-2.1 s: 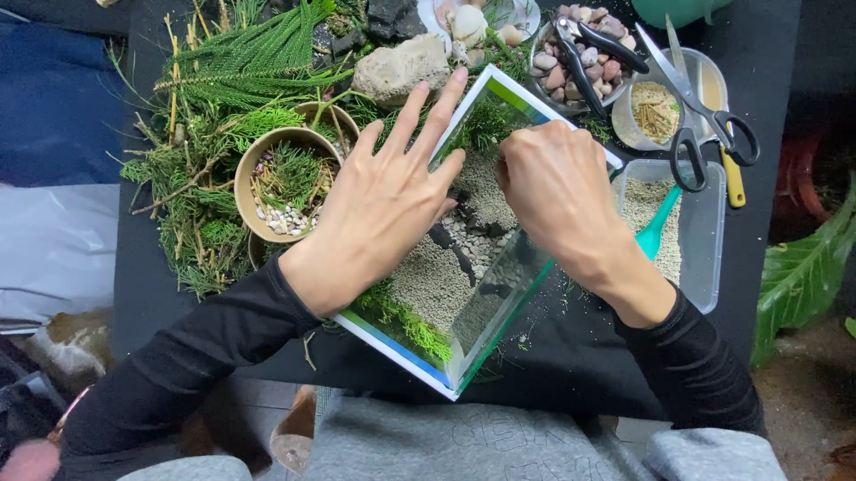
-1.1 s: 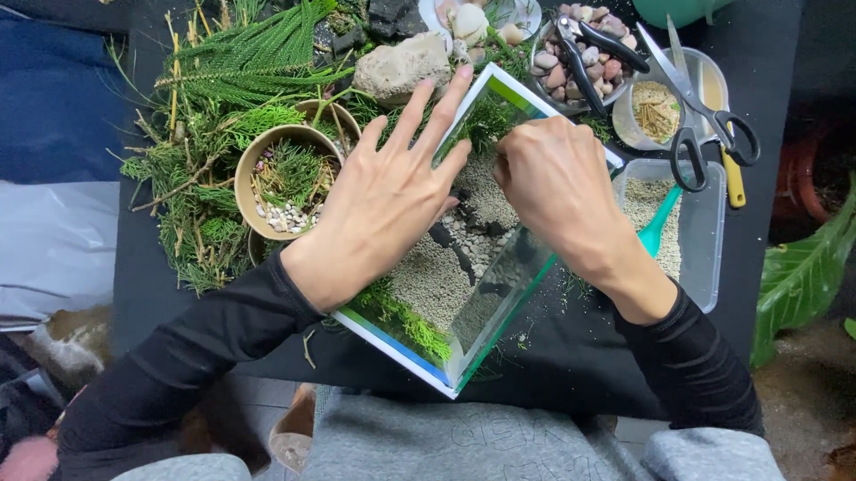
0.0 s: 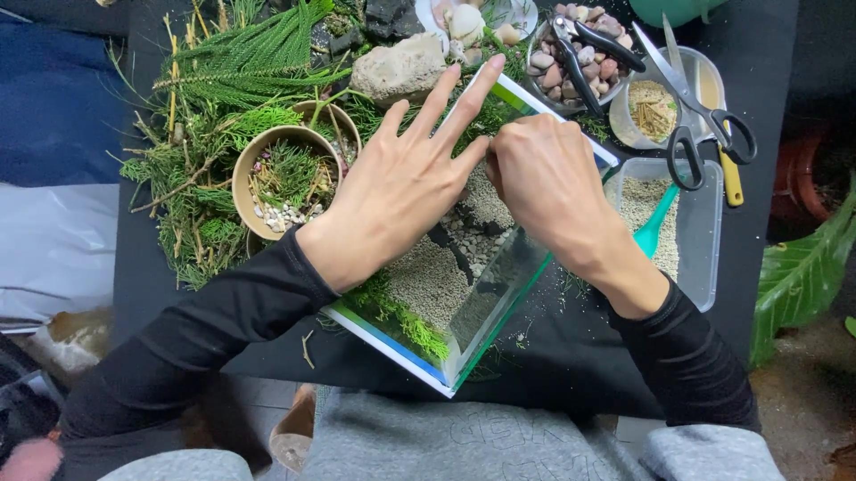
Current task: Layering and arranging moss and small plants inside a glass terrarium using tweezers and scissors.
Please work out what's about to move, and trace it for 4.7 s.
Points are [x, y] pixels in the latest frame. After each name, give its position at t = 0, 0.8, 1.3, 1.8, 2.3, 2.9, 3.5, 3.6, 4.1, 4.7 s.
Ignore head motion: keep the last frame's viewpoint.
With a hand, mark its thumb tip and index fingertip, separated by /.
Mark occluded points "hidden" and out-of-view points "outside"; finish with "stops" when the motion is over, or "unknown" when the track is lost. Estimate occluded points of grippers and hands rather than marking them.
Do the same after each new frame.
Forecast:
left hand: [434, 159]/[477, 129] [445, 170]/[463, 156] [470, 152]/[447, 158] [456, 139]/[455, 141] [458, 137]/[455, 141] [457, 140]/[459, 136] [455, 140]/[463, 130] [455, 140]/[463, 130] [457, 144]/[457, 142] [456, 144]/[453, 143]
right hand: [508, 148]/[522, 179] [502, 158]/[517, 175] [505, 175]/[532, 189] [530, 172]/[539, 194] [538, 163]/[536, 191] [542, 153]/[532, 173] [532, 150]/[525, 171] [530, 151]/[525, 171] [527, 155]/[523, 173] [544, 166]/[534, 186]

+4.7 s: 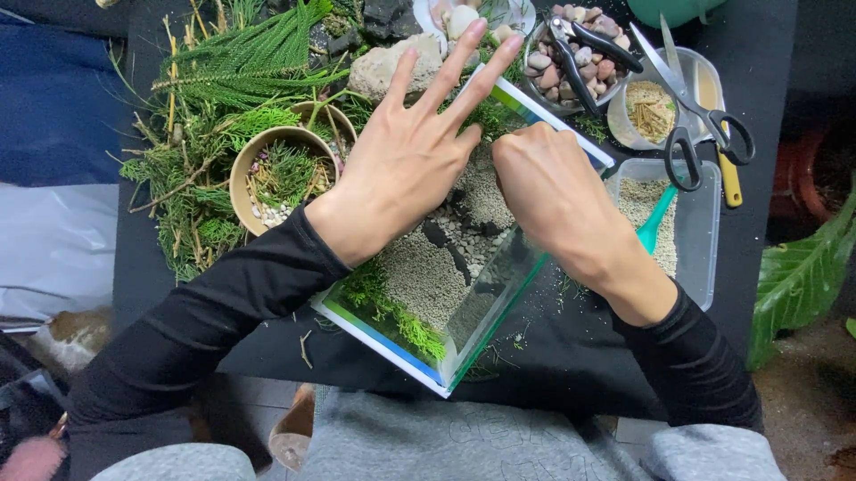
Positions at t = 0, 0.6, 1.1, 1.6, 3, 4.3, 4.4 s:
metal tweezers: hidden hidden [595, 171] [635, 242] [598, 247] [466, 141] [434, 116]
small green conifer sprig: hidden hidden hidden hidden [153, 218] [342, 142] [363, 134]
left hand: [452, 145]/[449, 144] [453, 140]/[455, 137] [453, 126]/[446, 73] [224, 159]/[211, 120] [160, 229]/[155, 210] [343, 138]/[330, 118] [365, 135]/[356, 122]
right hand: [540, 167]/[530, 187] [566, 173]/[545, 194] [616, 181]/[618, 157] [632, 254]/[639, 237] [592, 255]/[597, 239] [467, 152]/[478, 126] [430, 153]/[437, 107]

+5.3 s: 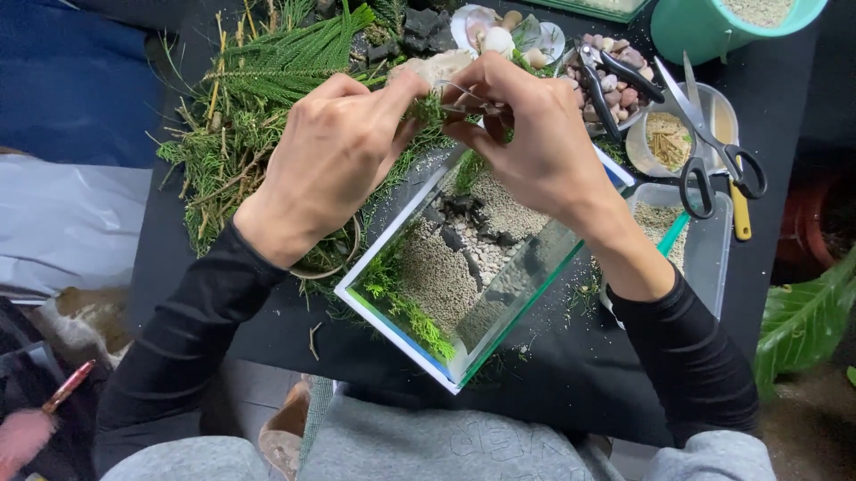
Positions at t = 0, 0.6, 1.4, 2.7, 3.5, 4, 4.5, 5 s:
metal tweezers: [471, 110] [551, 90] [542, 121] [565, 192] [593, 196] [539, 183] hidden hidden
small green conifer sprig: [429, 110] [512, 59] [507, 122] [509, 149] [532, 150] [518, 154] [506, 154] [500, 157]
left hand: [419, 120]/[420, 94] [385, 112]/[439, 56] [490, 151]/[473, 140] [477, 157]/[466, 147] [486, 172]/[475, 149] [485, 202]/[454, 183] [479, 191]/[467, 162] [478, 191]/[472, 154]
right hand: [445, 130]/[451, 97] [528, 96]/[534, 59] [489, 153]/[510, 149] [541, 199]/[543, 173] [571, 190]/[571, 176] [550, 181]/[550, 200] [540, 177]/[542, 198] [535, 177]/[536, 197]

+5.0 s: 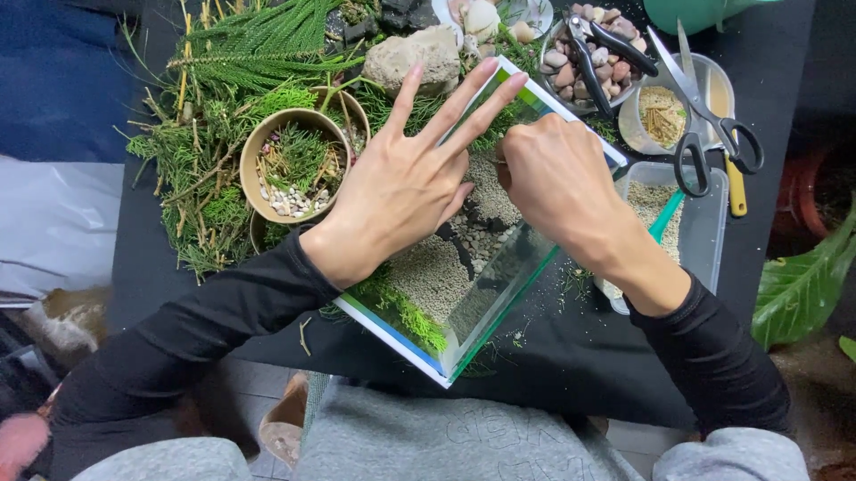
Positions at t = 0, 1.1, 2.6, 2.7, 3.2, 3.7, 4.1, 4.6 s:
metal tweezers: hidden hidden hidden hidden [538, 171] [647, 190] [653, 222] [610, 218]
left hand: [467, 176]/[459, 137] [462, 176]/[456, 142] [463, 167]/[454, 148] [464, 166]/[448, 154] [480, 175]/[459, 180] [275, 91]/[261, 54] [224, 153]/[199, 119] [168, 114]/[170, 118]
right hand: [526, 158]/[528, 179] [510, 151]/[519, 171] [523, 170]/[540, 181] [530, 168]/[548, 184] [542, 175]/[557, 198] [645, 201]/[698, 153] [650, 239]/[684, 209] [607, 239]/[632, 207]

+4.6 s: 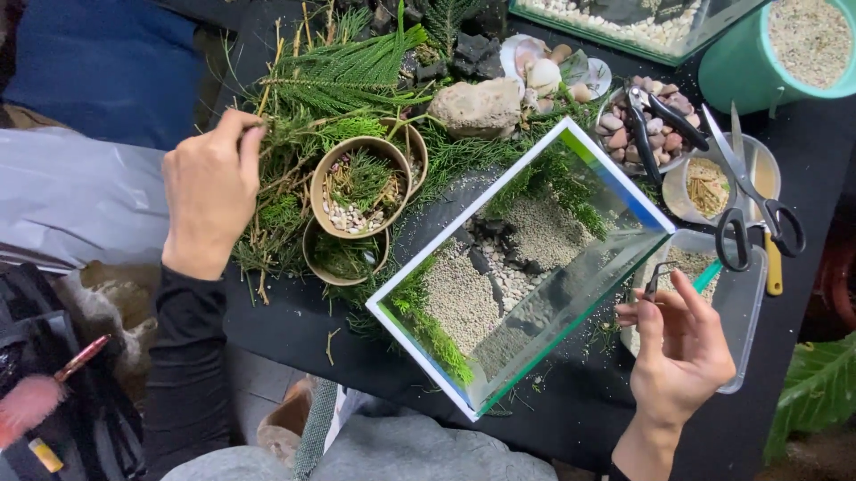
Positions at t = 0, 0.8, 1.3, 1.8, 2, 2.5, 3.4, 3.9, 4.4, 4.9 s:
metal tweezers: [653, 282] [640, 281] [640, 282] [639, 280] [639, 281] [661, 289] [665, 239] [663, 246] [668, 246] [627, 238]
small green needle sprig: hidden hidden hidden hidden hidden [294, 106] [588, 206] [576, 212] [559, 197] [564, 203]
left hand: [257, 126]/[257, 130] [218, 125]/[218, 123] [253, 149]/[242, 143] [270, 203]/[259, 183] [267, 196]/[258, 191] [275, 114]/[256, 107] [581, 225]/[587, 186] [545, 217]/[546, 201] [503, 203]/[519, 187] [505, 205]/[528, 195]
right hand: [648, 302]/[676, 274] [635, 299]/[661, 273] [635, 299]/[660, 273] [633, 301]/[655, 276] [633, 301]/[653, 275] [654, 294]/[663, 276] [596, 217]/[602, 199] [610, 219]/[612, 206] [653, 250]/[640, 214] [604, 246]/[610, 221]

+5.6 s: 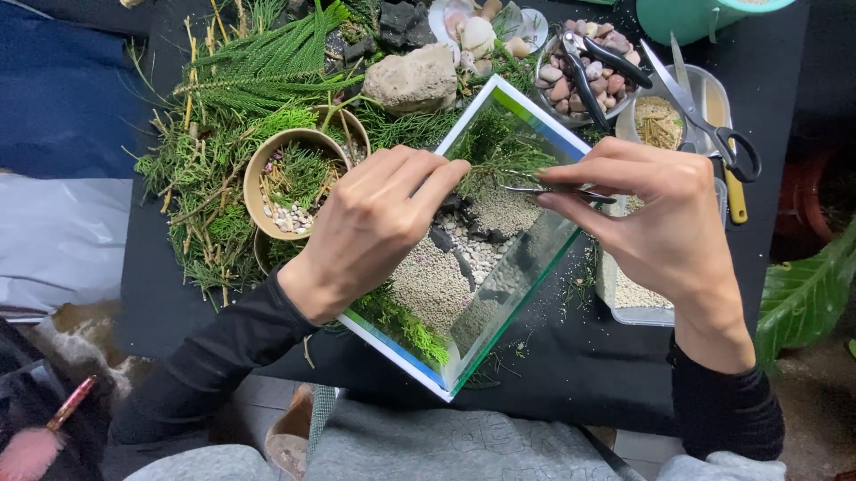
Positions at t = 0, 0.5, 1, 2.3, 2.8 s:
metal tweezers: [562, 188] [562, 193] [527, 230] hidden hidden
small green needle sprig: [498, 163] [498, 166] [474, 225] hidden hidden
left hand: [443, 176]/[459, 161] [451, 177]/[460, 162] [420, 196]/[403, 171] [404, 277]/[395, 219] [397, 333]/[394, 255]
right hand: [536, 201]/[539, 176] [541, 204]/[538, 180] [527, 239]/[512, 221] [442, 246]/[444, 250] [440, 250]/[447, 253]

